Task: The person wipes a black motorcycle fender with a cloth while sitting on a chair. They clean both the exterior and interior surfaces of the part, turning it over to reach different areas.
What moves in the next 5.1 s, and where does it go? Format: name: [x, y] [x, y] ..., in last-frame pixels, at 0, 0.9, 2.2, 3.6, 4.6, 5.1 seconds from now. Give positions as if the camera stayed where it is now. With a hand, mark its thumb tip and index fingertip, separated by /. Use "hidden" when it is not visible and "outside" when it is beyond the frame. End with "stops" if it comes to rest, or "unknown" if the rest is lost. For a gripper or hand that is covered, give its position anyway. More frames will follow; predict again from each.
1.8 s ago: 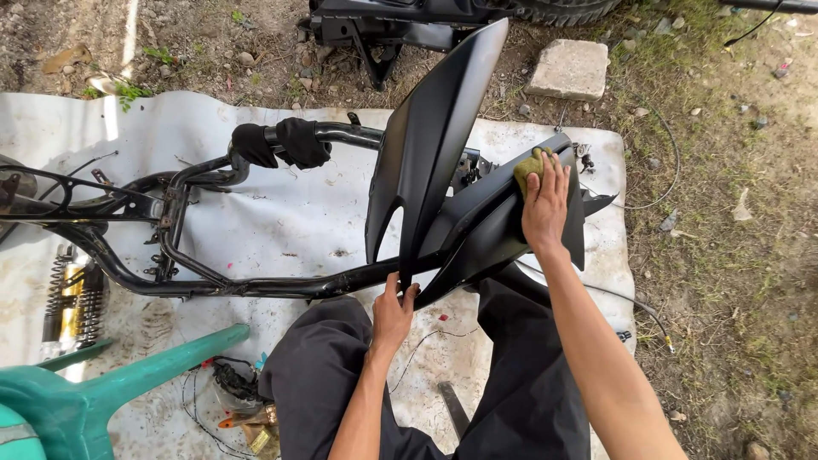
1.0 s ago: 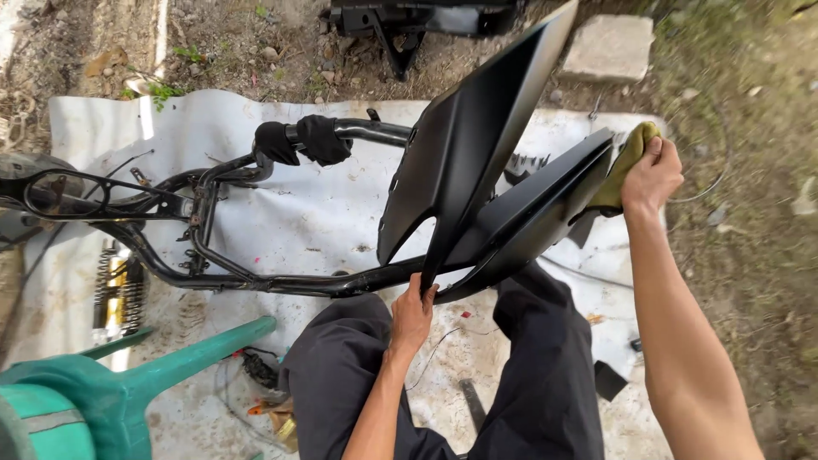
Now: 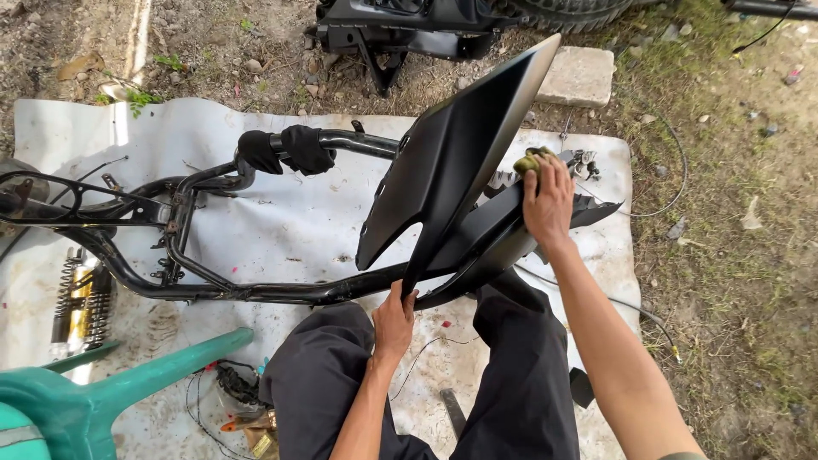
black motorcycle fender panel: [454, 192] [466, 210] [636, 237] [465, 237] [459, 245] [463, 232]
olive green cloth: [533, 164] [554, 184] [689, 305] [605, 264] [575, 272] [593, 258]
left hand: [413, 292]/[404, 282] [415, 297]/[409, 288] [485, 362]/[473, 353] [429, 324]/[437, 310] [397, 266]/[368, 250] [412, 279]/[394, 255]
right hand: [530, 171]/[538, 156] [568, 164]/[572, 154] [783, 276]/[727, 207] [587, 222]/[615, 214] [569, 242]/[592, 227] [577, 243]/[601, 213]

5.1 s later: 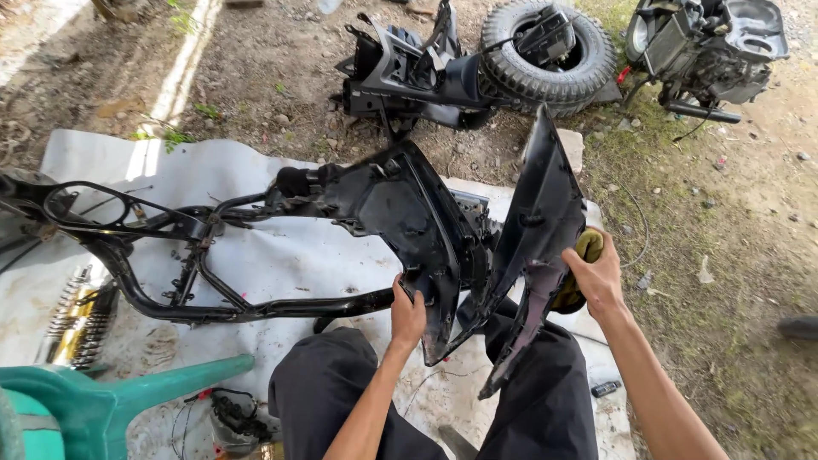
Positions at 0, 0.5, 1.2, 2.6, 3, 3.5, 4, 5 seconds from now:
black motorcycle fender panel: [467, 249] [478, 247] [473, 245] [459, 229] [454, 214] [461, 216] [467, 237] [501, 255]
olive green cloth: [578, 268] [608, 240] [579, 223] [513, 272] [503, 268] [519, 266] [551, 262] [589, 260]
left hand: [418, 293]/[402, 272] [445, 294]/[420, 275] [445, 289]/[417, 282] [440, 276]/[418, 260] [362, 283]/[354, 244] [353, 268]/[357, 253] [367, 298]/[375, 275] [418, 334]/[407, 319]
right hand: [564, 254]/[583, 232] [587, 243]/[603, 220] [559, 208]/[568, 199] [513, 249]/[512, 251] [505, 243]/[505, 247] [526, 246]/[527, 241] [550, 237]/[550, 239] [580, 239]/[574, 229]

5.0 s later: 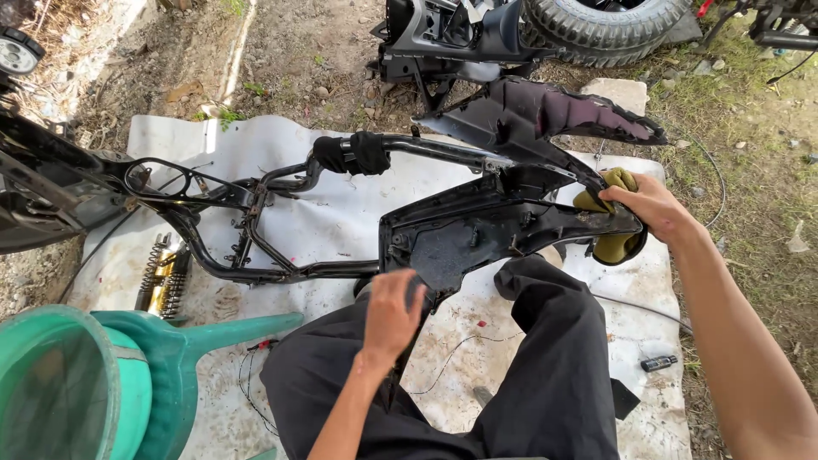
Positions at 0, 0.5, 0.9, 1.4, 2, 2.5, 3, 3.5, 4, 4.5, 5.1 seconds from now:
black motorcycle fender panel: [518, 215] [502, 212] [474, 206] [491, 213] [485, 214] [483, 211] [491, 204] [489, 202] [496, 193] [485, 201] [483, 203]
olive green cloth: [611, 217] [641, 169] [473, 205] [417, 249] [410, 254] [425, 235] [435, 213] [442, 206] [473, 219] [429, 217] [417, 231]
left hand: [427, 291]/[417, 276] [395, 278]/[378, 268] [393, 278]/[373, 258] [395, 278]/[376, 257] [402, 279]/[378, 253] [401, 278]/[380, 251] stops
right hand: [601, 195]/[596, 186] [605, 176]/[638, 158] [451, 212]/[477, 184] [423, 270]/[412, 243] [417, 269]/[399, 248] [441, 251]/[420, 233] [444, 224]/[430, 207] [440, 218]/[443, 204] [470, 211]/[483, 206] [421, 223]/[428, 213] [413, 226]/[422, 219]

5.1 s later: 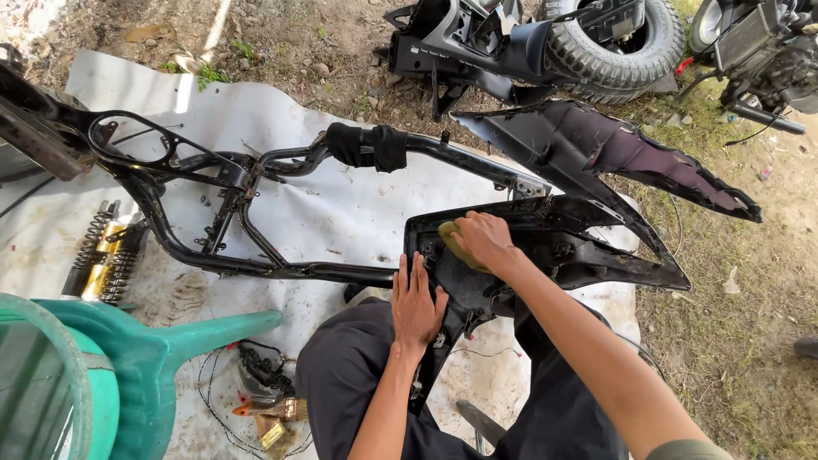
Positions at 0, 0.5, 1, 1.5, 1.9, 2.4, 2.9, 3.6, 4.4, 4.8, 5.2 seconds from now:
olive green cloth: [456, 240] [532, 252] [514, 205] [486, 238] [515, 235] [511, 241] [514, 240] [509, 201] [499, 232] [479, 230] [534, 209]
right hand: [454, 234]/[462, 229] [540, 235]/[551, 234] [525, 211]/[524, 201] [498, 244]/[483, 235] [534, 246]/[513, 233] [523, 241]/[514, 233] [535, 251]/[523, 242] [548, 202]/[542, 175] [515, 238]/[514, 232] [500, 241]/[484, 219] [548, 226]/[545, 192]

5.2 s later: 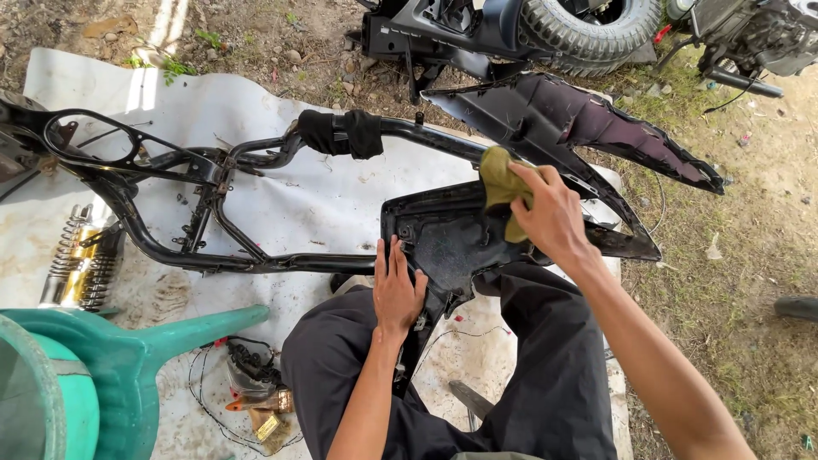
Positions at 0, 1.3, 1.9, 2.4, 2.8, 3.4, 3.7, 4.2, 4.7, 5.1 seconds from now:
olive green cloth: [504, 185] [492, 219] [430, 226] [481, 225] [456, 228] [426, 235] [450, 230] [501, 275] [484, 279] [478, 281]
left hand: [418, 271]/[397, 241] [417, 271]/[396, 242] [418, 273]/[397, 244] [419, 272]/[398, 243] [416, 273]/[395, 242] [418, 275]/[396, 243] [417, 273]/[395, 241] [422, 266]/[397, 237] [444, 309]/[422, 283] [441, 313]/[423, 284]
right hand: [518, 202]/[513, 167] [509, 229]/[493, 203] [431, 223]/[416, 201] [485, 219]/[482, 205] [461, 224]/[454, 203] [429, 231]/[408, 203] [455, 221]/[453, 209] [513, 284]/[514, 247] [487, 290]/[486, 256] [483, 291]/[483, 256]

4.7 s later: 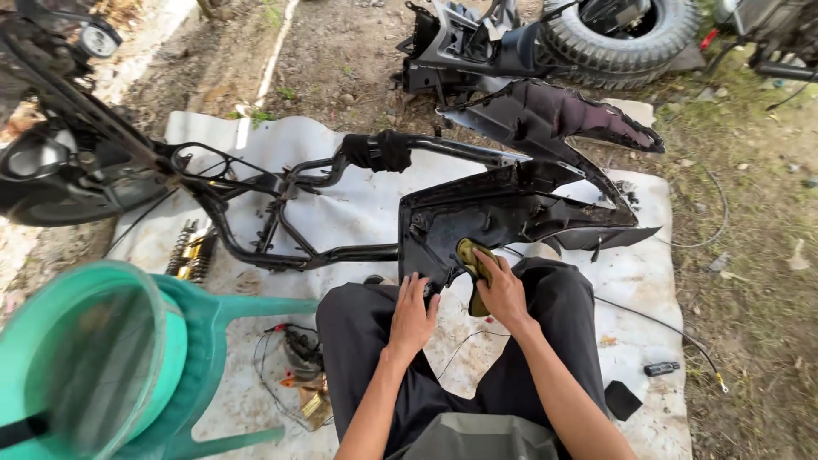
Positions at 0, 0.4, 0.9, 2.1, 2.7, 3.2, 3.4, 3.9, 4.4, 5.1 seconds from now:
olive green cloth: [476, 271] [474, 275] [473, 273] [437, 242] [435, 251] [446, 259] [450, 243] [439, 219] [458, 245] [438, 216]
left hand: [440, 297]/[423, 276] [440, 303]/[424, 277] [439, 303]/[421, 277] [430, 315]/[424, 287] [431, 313]/[424, 287] [430, 316]/[427, 288] [430, 315]/[428, 288] [432, 314]/[429, 286] stops
right hand: [480, 282]/[476, 249] [480, 285]/[478, 251] [479, 281]/[475, 248] [454, 257]/[428, 238] [450, 263]/[432, 250] [458, 273]/[443, 260] [461, 259]/[445, 237] [439, 221]/[420, 207] [457, 246]/[451, 232] [444, 224]/[431, 209]

